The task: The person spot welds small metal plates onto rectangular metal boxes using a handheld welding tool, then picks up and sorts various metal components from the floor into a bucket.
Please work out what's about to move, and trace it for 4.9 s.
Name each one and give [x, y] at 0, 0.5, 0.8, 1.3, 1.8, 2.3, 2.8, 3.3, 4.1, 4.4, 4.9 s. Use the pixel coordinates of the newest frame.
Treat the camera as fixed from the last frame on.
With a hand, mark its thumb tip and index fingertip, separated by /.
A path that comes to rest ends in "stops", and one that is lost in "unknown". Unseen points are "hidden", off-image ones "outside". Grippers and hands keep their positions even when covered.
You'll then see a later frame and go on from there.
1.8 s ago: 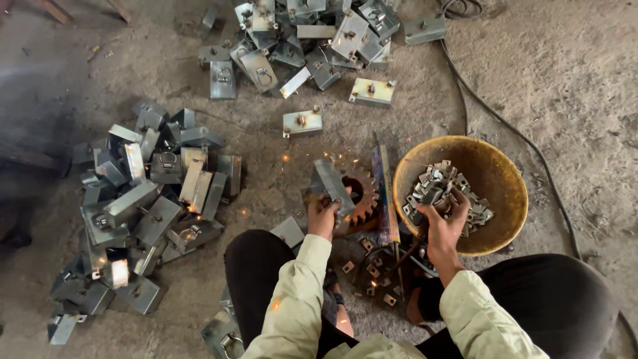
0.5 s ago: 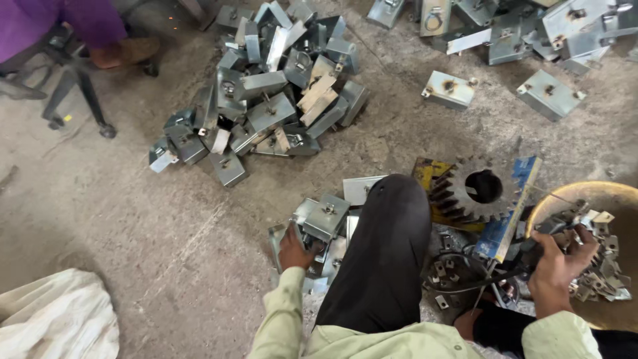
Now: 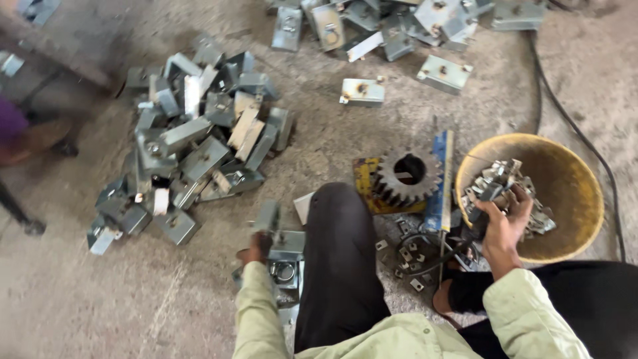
handheld welding electrode holder: [490, 204] [516, 188] [573, 194] [594, 199] [581, 195] [494, 200] [435, 200] [421, 208] [415, 210] [418, 213] [420, 213]
rectangular metal box: [266, 221] [368, 131] [400, 164] [410, 162] stops
small metal plate with hole: hidden hidden hidden hidden [463, 205] [379, 186] [381, 184] [381, 183] [383, 184] hidden hidden
left hand: [262, 227]/[246, 242] [351, 160]/[325, 136] [373, 186]/[368, 146] [466, 219]/[473, 206] [463, 207]/[460, 199] [385, 192]/[382, 190] [386, 190]/[384, 187] [377, 186]/[373, 190] [379, 186]/[376, 189] [380, 187]/[378, 194] [377, 194]/[369, 192]
right hand: [480, 204]/[511, 184] [503, 196]/[535, 177] [560, 200]/[596, 185] [587, 202]/[614, 196] [574, 198]/[598, 190] [487, 201]/[513, 184] [421, 218]/[449, 193] [408, 223]/[442, 194] [404, 227]/[433, 196] stops

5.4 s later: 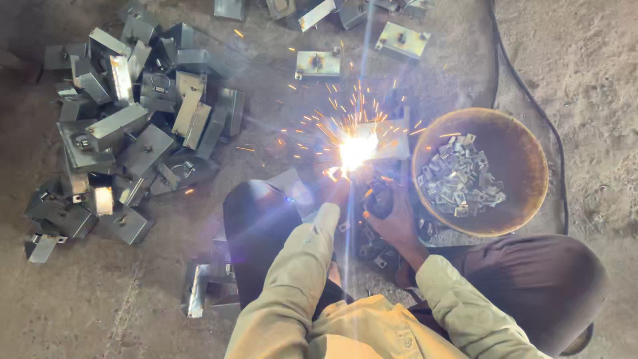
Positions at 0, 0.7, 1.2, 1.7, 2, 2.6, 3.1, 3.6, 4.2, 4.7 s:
handheld welding electrode holder: [379, 197] [434, 190] [436, 186] [433, 175] [399, 185] [390, 193] [394, 195] [394, 192] [392, 192] [443, 166]
rectangular metal box: [375, 143] [374, 140] [358, 148] [357, 144] [345, 139] [346, 133] [349, 138] [349, 133] stops
small metal plate with hole: hidden [350, 163] [372, 180] [373, 173] [378, 154] [380, 154] [382, 154] hidden hidden hidden
left hand: [342, 170]/[341, 174] [345, 139]/[322, 126] [327, 154]/[327, 159] [345, 161]/[346, 156] [329, 158]/[329, 151] [333, 156]/[334, 150] [336, 157]/[335, 150] [336, 156]/[332, 148] [336, 153]/[332, 144] [339, 151]/[340, 148]
right hand: [367, 213]/[388, 179] [448, 179]/[436, 179] [447, 172]/[438, 173] [418, 181]/[442, 169] [383, 204]/[422, 172] [377, 211]/[403, 179] [378, 210]/[406, 178] [379, 208]/[401, 176] [378, 206]/[404, 175] [421, 183]/[453, 163]

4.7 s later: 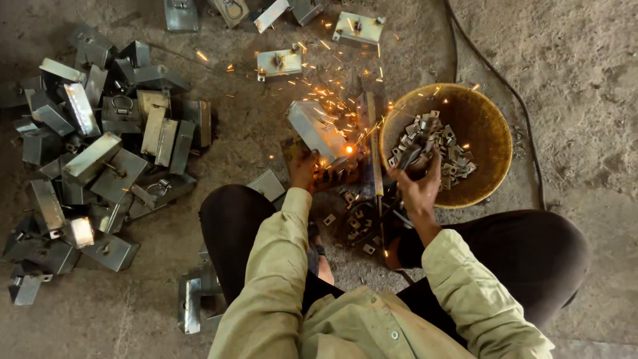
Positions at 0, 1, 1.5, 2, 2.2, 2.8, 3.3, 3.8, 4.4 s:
handheld welding electrode holder: [413, 153] [540, 133] [498, 130] [384, 170] [367, 182] [351, 185] [352, 191] [351, 192] hidden
rectangular metal box: [319, 132] [346, 140] [346, 140] [346, 140] [346, 140] [346, 140] [346, 140] [346, 140] hidden
small metal plate with hole: hidden hidden [377, 153] [315, 161] [319, 162] [322, 162] hidden hidden hidden
left hand: [316, 152]/[316, 150] [404, 153]/[401, 146] [379, 151]/[373, 152] [316, 166]/[311, 168] [317, 168]/[313, 169] [318, 167]/[315, 166] [320, 168]/[319, 169] [320, 169]/[314, 172] [320, 169]/[311, 167]
right hand: [394, 173]/[422, 147] [514, 143]/[543, 126] [477, 142]/[501, 122] [369, 189]/[397, 158] [353, 199]/[380, 164] [343, 208]/[365, 171] [340, 209]/[361, 172] [341, 211]/[360, 171] [343, 205]/[363, 166]

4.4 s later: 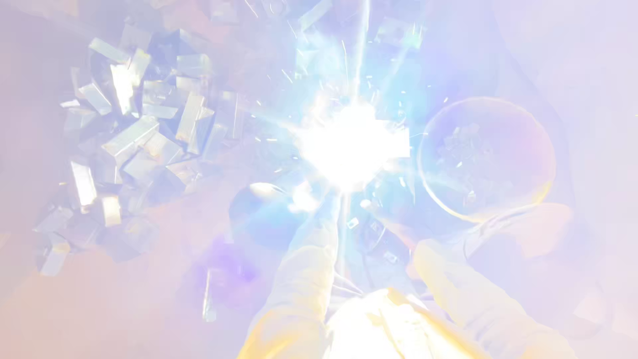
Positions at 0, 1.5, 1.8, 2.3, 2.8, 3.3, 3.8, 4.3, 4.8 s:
handheld welding electrode holder: hidden [449, 159] [419, 172] [400, 180] [400, 177] [401, 177] [401, 175] [430, 168] [429, 163]
rectangular metal box: hidden [359, 151] [340, 142] [347, 130] [347, 127] [341, 132] [342, 130] [343, 139] outside
left hand: [341, 165]/[332, 163] [351, 162]/[351, 159] [336, 160]/[334, 151] [344, 157]/[341, 149] [343, 161]/[341, 154] [342, 160]/[345, 152] [340, 162]/[339, 153] [347, 163]/[345, 159] outside
right hand: [365, 203]/[389, 166] [432, 168]/[456, 152] [399, 186]/[441, 157] [387, 197]/[410, 160] [387, 195]/[404, 162] [388, 195]/[406, 161] [384, 192]/[405, 160] [407, 181]/[443, 155] [412, 177]/[444, 154]

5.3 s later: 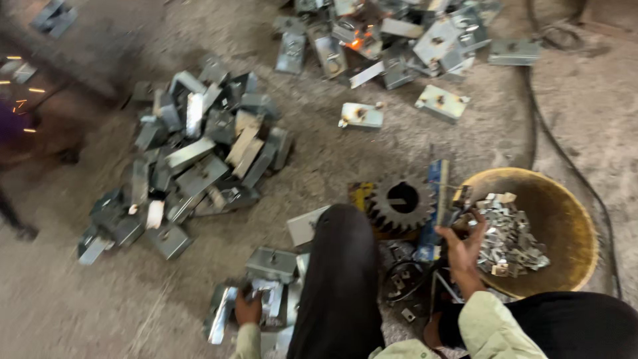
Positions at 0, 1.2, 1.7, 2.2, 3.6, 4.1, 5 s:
handheld welding electrode holder: [457, 217] [448, 214] [449, 215] [458, 215] [595, 221] [552, 211] [414, 232]
rectangular metal box: hidden [320, 275] [310, 276] [282, 194] [410, 191] stops
small metal plate with hole: hidden hidden hidden hidden hidden [440, 213] [379, 207]
left hand: [261, 283]/[249, 272] [328, 251]/[310, 235] [323, 261]/[308, 257] [279, 196]/[277, 196] [465, 237]/[465, 226] [441, 220]/[436, 214] [377, 212]/[375, 213]
right hand: [440, 228]/[473, 209] [434, 226]/[466, 202] [435, 229]/[468, 206] [438, 224]/[473, 204] [571, 233]/[630, 218] [530, 228]/[575, 206] [401, 251]/[431, 223]

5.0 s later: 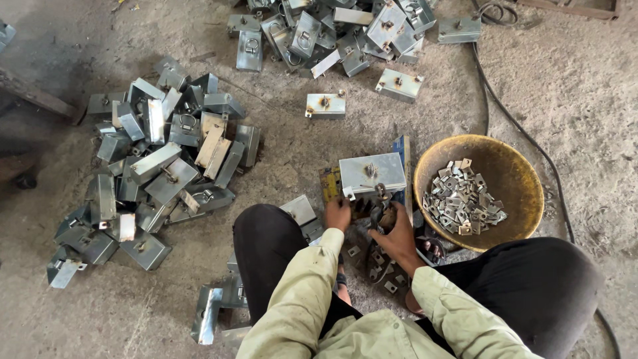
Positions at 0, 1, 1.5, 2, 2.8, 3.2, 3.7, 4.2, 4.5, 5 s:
handheld welding electrode holder: [380, 211] [375, 214] [376, 218] [376, 218] [396, 206] [413, 202] [435, 199] [418, 201] [403, 208] [401, 206]
rectangular metal box: [372, 175] [372, 175] [372, 175] [372, 175] [372, 175] [372, 178] [365, 184] [356, 165] stops
small metal plate with hole: [349, 193] [351, 194] hidden hidden [354, 201] [349, 202] [377, 217] [387, 173] [390, 174] hidden
left hand: [347, 198]/[345, 200] [348, 198]/[346, 200] [347, 198]/[344, 203] [347, 202]/[343, 201] [349, 203]/[344, 203] [337, 181]/[330, 182] [331, 185]/[340, 192] [347, 186]/[348, 180] [350, 184]/[348, 178] [353, 187]/[348, 182]
right hand: [370, 230]/[395, 201] [366, 234]/[391, 202] [364, 233]/[384, 201] [365, 234]/[384, 203] [379, 219]/[411, 194] [396, 214]/[429, 193] [421, 202]/[451, 191] [400, 213]/[430, 192] [390, 221]/[417, 193] [390, 218]/[412, 190]

